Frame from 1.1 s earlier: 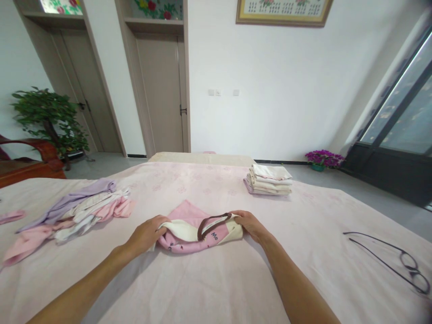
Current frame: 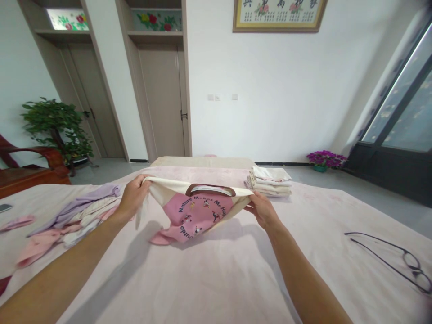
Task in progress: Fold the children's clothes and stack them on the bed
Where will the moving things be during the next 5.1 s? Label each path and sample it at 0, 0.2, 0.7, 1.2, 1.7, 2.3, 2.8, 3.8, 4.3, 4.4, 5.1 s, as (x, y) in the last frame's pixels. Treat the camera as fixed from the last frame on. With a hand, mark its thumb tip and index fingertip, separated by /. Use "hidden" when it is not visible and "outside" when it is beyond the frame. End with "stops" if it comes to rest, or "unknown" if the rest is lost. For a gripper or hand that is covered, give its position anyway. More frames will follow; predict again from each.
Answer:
pink shirt with cream sleeves: (196, 217) (198, 209) (203, 200) (201, 240) (202, 234) (203, 235) (203, 237) (202, 233) stops
left hand: (151, 180)/(155, 179) (146, 168)/(148, 165) unknown
right hand: (247, 194)/(244, 193) (253, 177)/(249, 176) (287, 150)/(278, 157) (236, 192)/(241, 199) (231, 192)/(234, 199) (260, 206)/(262, 208) (272, 200)/(273, 198) (256, 210)/(259, 202) stops

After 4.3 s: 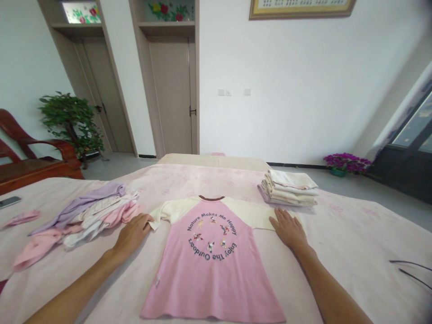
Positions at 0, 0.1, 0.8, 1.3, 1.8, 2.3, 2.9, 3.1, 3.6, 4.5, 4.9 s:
left hand: (147, 224)/(152, 220) (145, 210)/(147, 211) (177, 204)/(182, 200) (199, 211)/(195, 202) (168, 214)/(169, 204) (200, 258)/(198, 236) (162, 277)/(164, 255) (159, 281)/(164, 259) (166, 274)/(168, 252) (192, 243)/(187, 227) (191, 243)/(188, 228)
right hand: (273, 220)/(276, 211) (273, 220)/(276, 211) (273, 220)/(276, 211) (258, 215)/(257, 209) (241, 212)/(244, 202) (210, 242)/(215, 223) (257, 267)/(259, 250) (259, 279)/(259, 261) (255, 268)/(256, 254) (232, 260)/(235, 239) (233, 260)/(234, 239)

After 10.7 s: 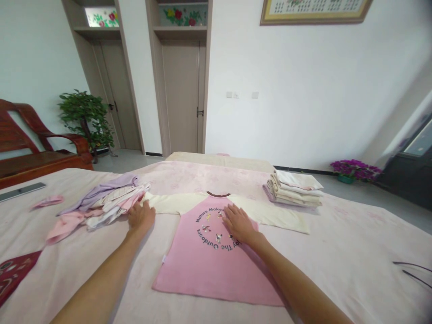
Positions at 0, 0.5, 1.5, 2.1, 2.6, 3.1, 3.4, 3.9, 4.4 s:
pink shirt with cream sleeves: (219, 235) (218, 235) (220, 235) (229, 237) stops
left hand: (152, 207)/(147, 201) (175, 204)/(175, 191) (176, 257)/(174, 259) (212, 236)/(209, 246) (205, 208)/(207, 203) (201, 214)/(205, 208) (203, 216)/(205, 209) (206, 279)/(205, 268) (205, 262)/(199, 272)
right hand: (225, 218)/(225, 207) (224, 218)/(220, 213) (222, 182)/(221, 180) (234, 181)/(231, 173) (242, 201)/(240, 194) (225, 282)/(212, 284) (215, 287)/(208, 286) (219, 235)/(215, 232) (213, 227)/(209, 220)

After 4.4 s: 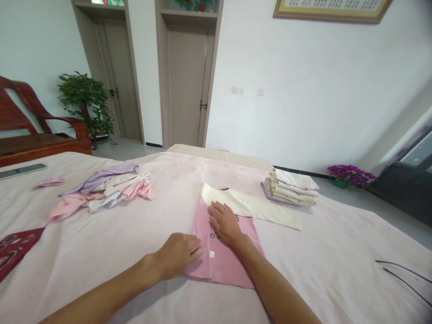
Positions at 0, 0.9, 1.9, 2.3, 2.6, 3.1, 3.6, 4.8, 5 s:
left hand: (203, 248)/(196, 257) (205, 195)/(208, 192) (201, 189)/(202, 192) (201, 187)/(202, 191) (202, 189)/(203, 192) (202, 189)/(203, 191) (203, 187)/(202, 189) (208, 230)/(208, 214) (204, 240)/(205, 222)
right hand: (211, 218)/(207, 211) (249, 205)/(251, 203) (221, 240)/(216, 215) (221, 233)/(214, 227) (213, 244)/(206, 231) (207, 241)/(206, 243) (211, 241)/(207, 241) (220, 233)/(217, 238) (235, 234)/(232, 222)

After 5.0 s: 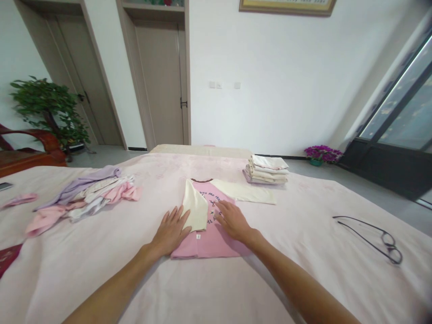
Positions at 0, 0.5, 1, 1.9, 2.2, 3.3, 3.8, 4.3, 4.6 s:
left hand: (190, 226)/(191, 211) (190, 229)/(191, 214) (189, 229)/(191, 215) (183, 225)/(188, 222) (196, 206)/(199, 201) (211, 209)/(208, 197) (210, 208)/(208, 198) (197, 185)/(207, 187) (201, 192)/(202, 188)
right hand: (217, 215)/(214, 206) (226, 222)/(225, 210) (227, 222)/(225, 211) (228, 220)/(227, 211) (228, 220)/(226, 212) (257, 200)/(254, 195) (269, 197)/(271, 196) (219, 188)/(217, 183) (240, 218)/(240, 206)

